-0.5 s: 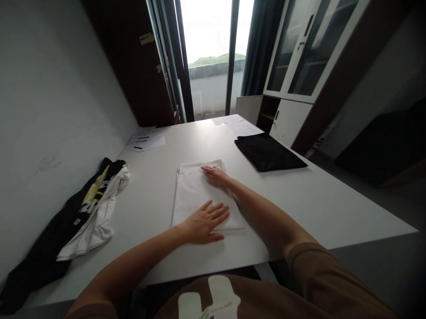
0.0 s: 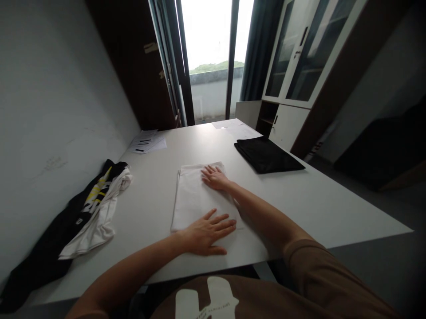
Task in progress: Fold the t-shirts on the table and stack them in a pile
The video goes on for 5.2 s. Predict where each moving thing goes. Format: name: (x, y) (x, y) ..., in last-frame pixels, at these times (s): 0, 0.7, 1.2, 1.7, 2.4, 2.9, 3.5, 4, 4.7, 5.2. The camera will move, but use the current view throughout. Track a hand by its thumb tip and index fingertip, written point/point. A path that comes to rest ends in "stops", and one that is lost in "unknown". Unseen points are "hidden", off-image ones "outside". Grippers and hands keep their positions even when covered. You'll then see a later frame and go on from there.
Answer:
left hand: (228, 255)/(239, 229) (207, 239)/(214, 217) (200, 257)/(209, 228) (194, 248)/(201, 224) (192, 207)/(192, 191) (192, 187)/(191, 177) (185, 174)/(182, 168) (190, 182)/(187, 173) (179, 202)/(177, 190) (189, 192)/(181, 181)
right hand: (203, 179)/(201, 172) (199, 183)/(195, 177) (205, 184)/(204, 173) (213, 221)/(211, 199) (212, 201)/(210, 185) (207, 181)/(208, 171) (212, 170)/(215, 163) (214, 169)/(217, 162) (222, 179)/(222, 172) (219, 190)/(214, 183)

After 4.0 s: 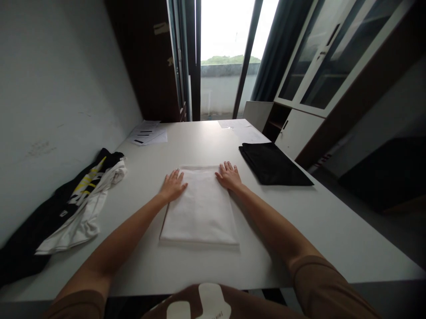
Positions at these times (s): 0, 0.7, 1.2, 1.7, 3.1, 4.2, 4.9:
folded white t-shirt: (200, 204) (200, 204) (199, 201) (211, 201) (250, 163) (280, 161) (279, 159)
left hand: (187, 184)/(185, 174) (172, 206)/(171, 191) (184, 196)/(177, 182) (203, 185)/(203, 174) (200, 193)/(202, 190) stops
right hand: (214, 173)/(218, 165) (221, 185)/(222, 177) (216, 197)/(212, 188) unknown

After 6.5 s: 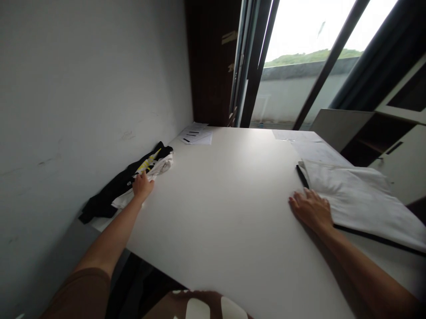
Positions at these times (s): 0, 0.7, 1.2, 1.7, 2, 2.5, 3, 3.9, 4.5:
crumpled white t-shirt: (146, 182) (215, 195) (221, 219) (220, 230) (220, 229) (216, 213) (214, 213) (211, 215) (209, 212)
left hand: (153, 180)/(149, 173) (216, 217)/(220, 216) (207, 215)/(208, 220) (203, 188)/(209, 190) (199, 188)/(198, 188) (177, 178)/(179, 176) (183, 169)/(181, 166) (211, 192)/(209, 194) (213, 195)/(216, 187)
right hand: (292, 198)/(294, 192) (261, 180)/(257, 179) (230, 188)/(232, 184) (226, 182)/(225, 184) (215, 186)/(212, 189) (242, 183)/(243, 182) (248, 178)/(248, 177) (219, 191)/(228, 193) (222, 190)/(223, 191)

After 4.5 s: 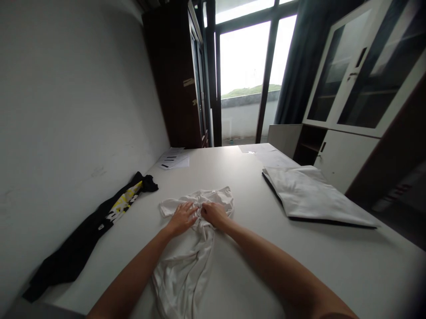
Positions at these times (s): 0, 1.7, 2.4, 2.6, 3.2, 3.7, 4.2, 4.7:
crumpled white t-shirt: (194, 237) (195, 220) (193, 226) (194, 222) (191, 217) (195, 224) (199, 223) (201, 226)
left hand: (196, 218)/(198, 208) (185, 211)/(190, 204) (184, 213)/(188, 213) (175, 209)/(181, 208) (166, 206)/(171, 205) (183, 211)/(184, 209) (192, 214)/(194, 207) (202, 219)/(201, 210)
right hand: (203, 210)/(204, 211) (245, 182)/(242, 180) (211, 221)/(207, 219) (220, 232)/(217, 233) (201, 236)/(202, 227) (210, 253)/(207, 260) (193, 269)/(186, 262) (197, 287)/(192, 279)

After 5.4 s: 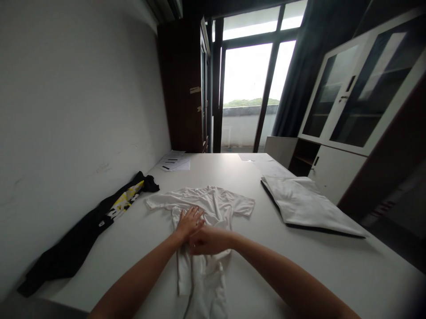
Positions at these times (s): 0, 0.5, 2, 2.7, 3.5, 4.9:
crumpled white t-shirt: (206, 226) (205, 236) (212, 232) (209, 234) (205, 228) (204, 230)
left hand: (203, 223)/(203, 213) (200, 217)/(200, 210) (201, 217)/(199, 217) (192, 214)/(190, 206) stops
right hand: (195, 256)/(196, 257) (219, 206)/(221, 202) (226, 198)/(226, 200) (221, 204)/(220, 203) (199, 264)/(197, 252) (199, 273)/(191, 261)

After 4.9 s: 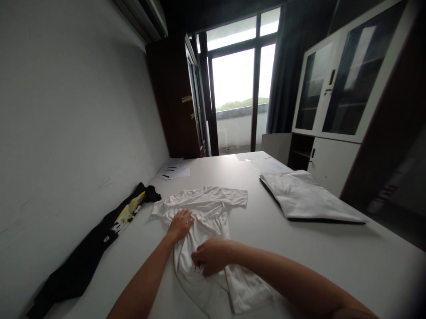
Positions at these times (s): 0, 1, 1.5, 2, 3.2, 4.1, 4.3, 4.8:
crumpled white t-shirt: (208, 233) (215, 227) (214, 224) (216, 232) (207, 247) (211, 245) stops
left hand: (192, 219)/(193, 213) (202, 223)/(205, 214) (232, 263)/(230, 255) (247, 294)/(242, 292) outside/(183, 279) (208, 215)/(200, 206) (209, 211)/(202, 202) (205, 207)/(199, 198)
right hand: (206, 277)/(197, 265) (230, 203)/(234, 196) (232, 202)/(233, 197) (233, 202)/(233, 198) (235, 202)/(237, 199) (225, 207)/(225, 201) stops

